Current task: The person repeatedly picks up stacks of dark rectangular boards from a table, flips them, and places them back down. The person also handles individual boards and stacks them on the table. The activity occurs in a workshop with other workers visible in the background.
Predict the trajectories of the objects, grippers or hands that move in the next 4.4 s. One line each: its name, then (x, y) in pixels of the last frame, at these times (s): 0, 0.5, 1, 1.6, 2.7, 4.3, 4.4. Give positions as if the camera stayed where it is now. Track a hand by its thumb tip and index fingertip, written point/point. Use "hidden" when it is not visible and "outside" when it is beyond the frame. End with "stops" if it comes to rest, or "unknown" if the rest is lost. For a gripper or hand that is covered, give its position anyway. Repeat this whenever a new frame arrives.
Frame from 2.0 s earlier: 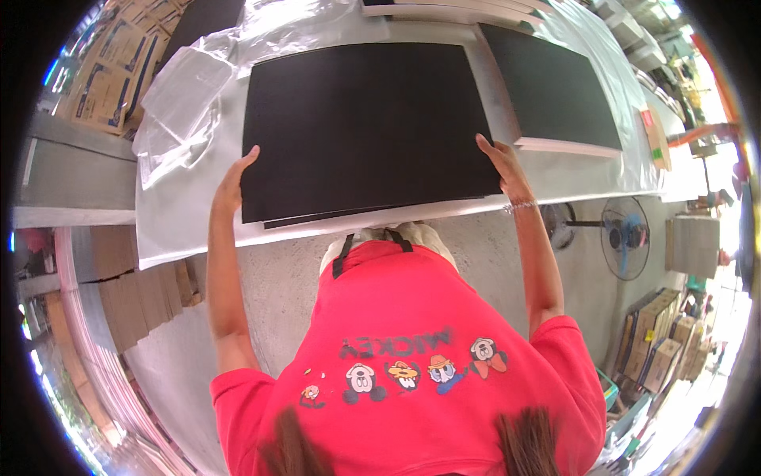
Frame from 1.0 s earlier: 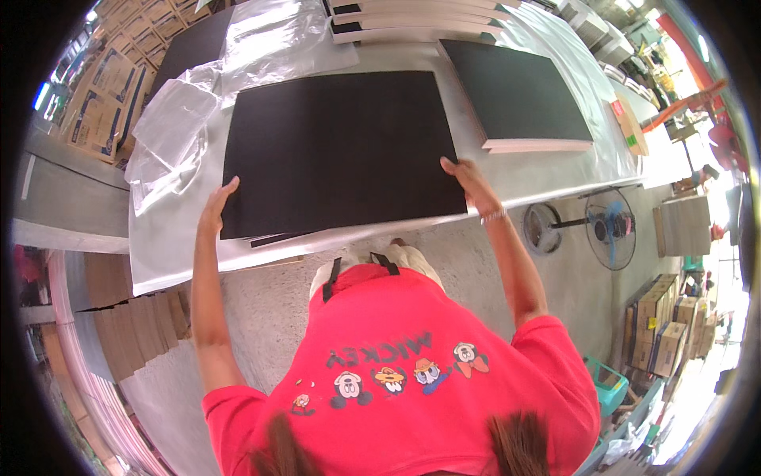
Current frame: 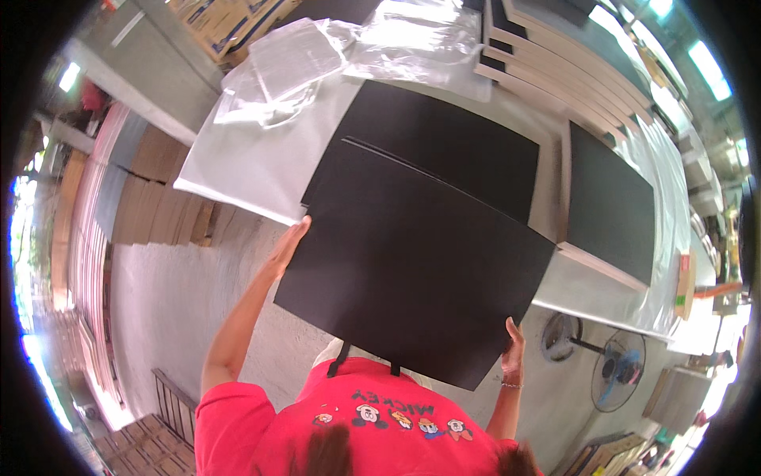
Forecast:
thick stack of black boards: (410, 262) (372, 240) (265, 133) (223, 147) (149, 102) (142, 108) (138, 115)
left hand: (304, 220)/(300, 225) (276, 197)/(277, 193) (188, 108)/(203, 103) (180, 118)/(212, 108) (149, 129)/(144, 99) (127, 152)/(134, 120) (128, 153)/(137, 115)
right hand: (510, 320)/(508, 309) (489, 330)/(506, 310) (330, 277)/(382, 270) (325, 192)/(358, 150) (130, 130)/(153, 90) stops

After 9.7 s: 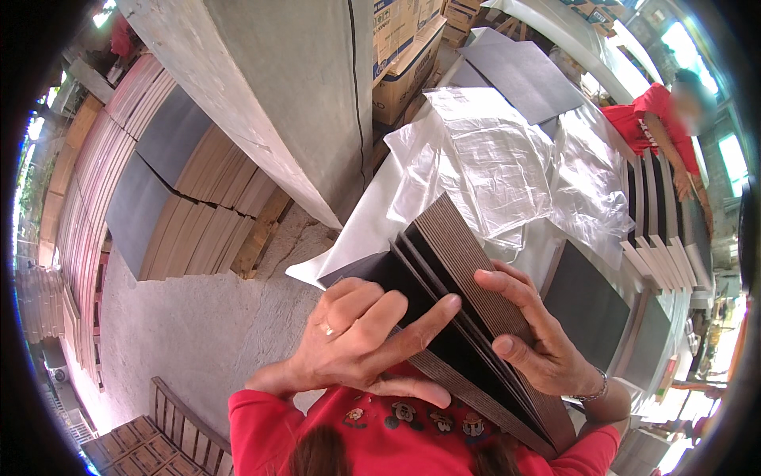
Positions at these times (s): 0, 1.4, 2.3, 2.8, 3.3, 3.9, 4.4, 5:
left hand: (448, 403)/(448, 311) (445, 402)/(451, 300) (460, 405)/(465, 277) (446, 418)/(434, 300) (442, 408)/(460, 273) (446, 409)/(449, 281) (449, 404)/(465, 266) (439, 410)/(444, 283)

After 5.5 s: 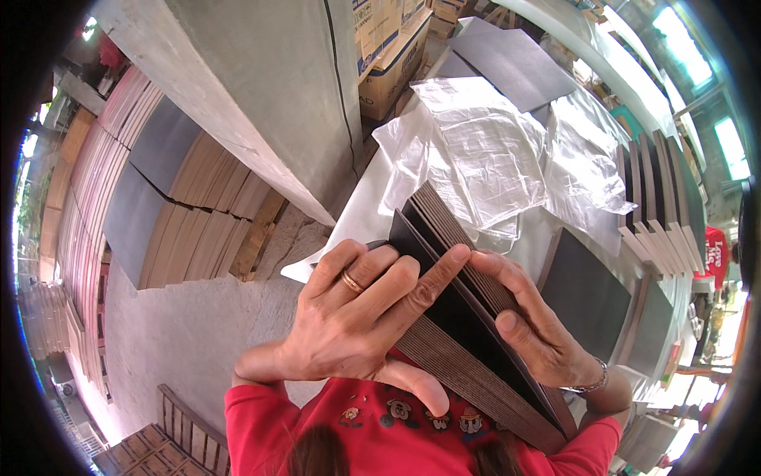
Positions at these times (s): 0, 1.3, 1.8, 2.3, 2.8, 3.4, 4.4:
thick stack of black boards: (459, 333) (462, 339) (459, 345) (460, 347) (455, 349) (471, 364) (447, 383)
thin stack of black boards: hidden hidden hidden hidden hidden (558, 253) (541, 273)
left hand: (442, 402)/(450, 253) (437, 411)/(447, 254) (437, 407)/(443, 257) (444, 392)/(449, 257) (428, 393)/(432, 266) (347, 290)/(376, 210) (335, 221)/(359, 190)

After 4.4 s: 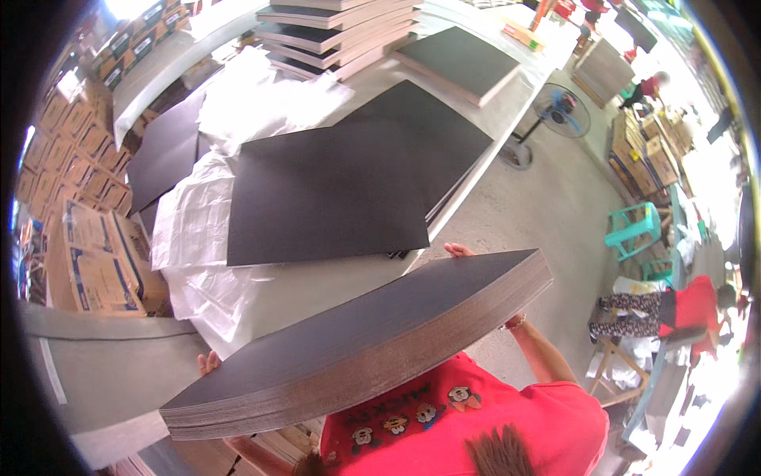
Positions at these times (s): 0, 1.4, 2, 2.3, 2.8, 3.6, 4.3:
thick stack of black boards: (375, 345) (533, 111) (480, 59) (459, 66) (467, 64) stops
left hand: (213, 385)/(203, 354) (499, 97)/(462, 105) (452, 49)/(438, 64) (424, 65)/(409, 80) (424, 68)/(405, 84) (420, 79)/(410, 92) (434, 75)/(414, 73)
right hand: (471, 281)/(456, 249) (587, 126)/(581, 119) (521, 47)/(517, 49) (493, 48)/(491, 53) (494, 51)/(488, 56) (491, 51)/(488, 56) (487, 51)/(485, 57)

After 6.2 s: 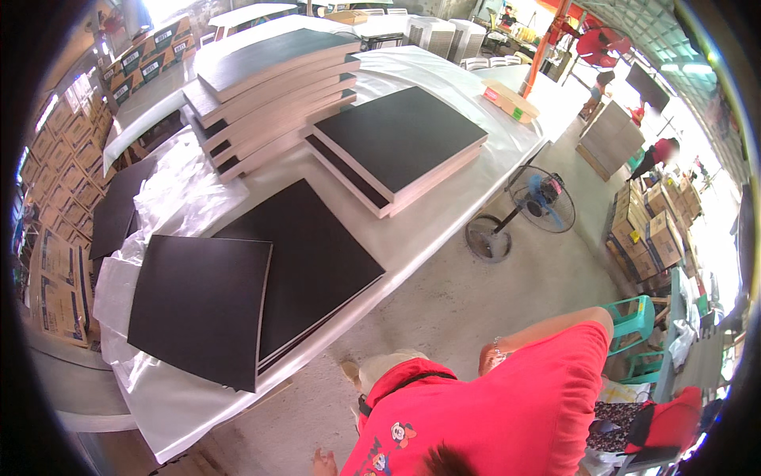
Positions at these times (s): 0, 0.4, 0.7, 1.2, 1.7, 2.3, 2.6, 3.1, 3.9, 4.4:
thin stack of black boards: (200, 307) (200, 307) (205, 299) (208, 297) (231, 291) (219, 297) (214, 295) (261, 302) (274, 287) (274, 287)
left hand: (330, 444)/(321, 441) (251, 430)/(246, 422) (177, 372)/(170, 361) (192, 354)/(180, 343) (158, 315)/(144, 304) (146, 294)/(139, 295) (148, 291)/(140, 294) (192, 341)/(176, 332) (205, 339)/(195, 337) (199, 325)/(191, 334)
right hand: (513, 351)/(516, 350) (284, 353)/(281, 350) (225, 369)/(215, 353) (237, 368)/(226, 355) (288, 350)/(285, 334) (255, 362)/(275, 340) (249, 351)/(255, 336) (344, 308)/(351, 294) (355, 240)/(358, 232) (338, 239)/(347, 230)

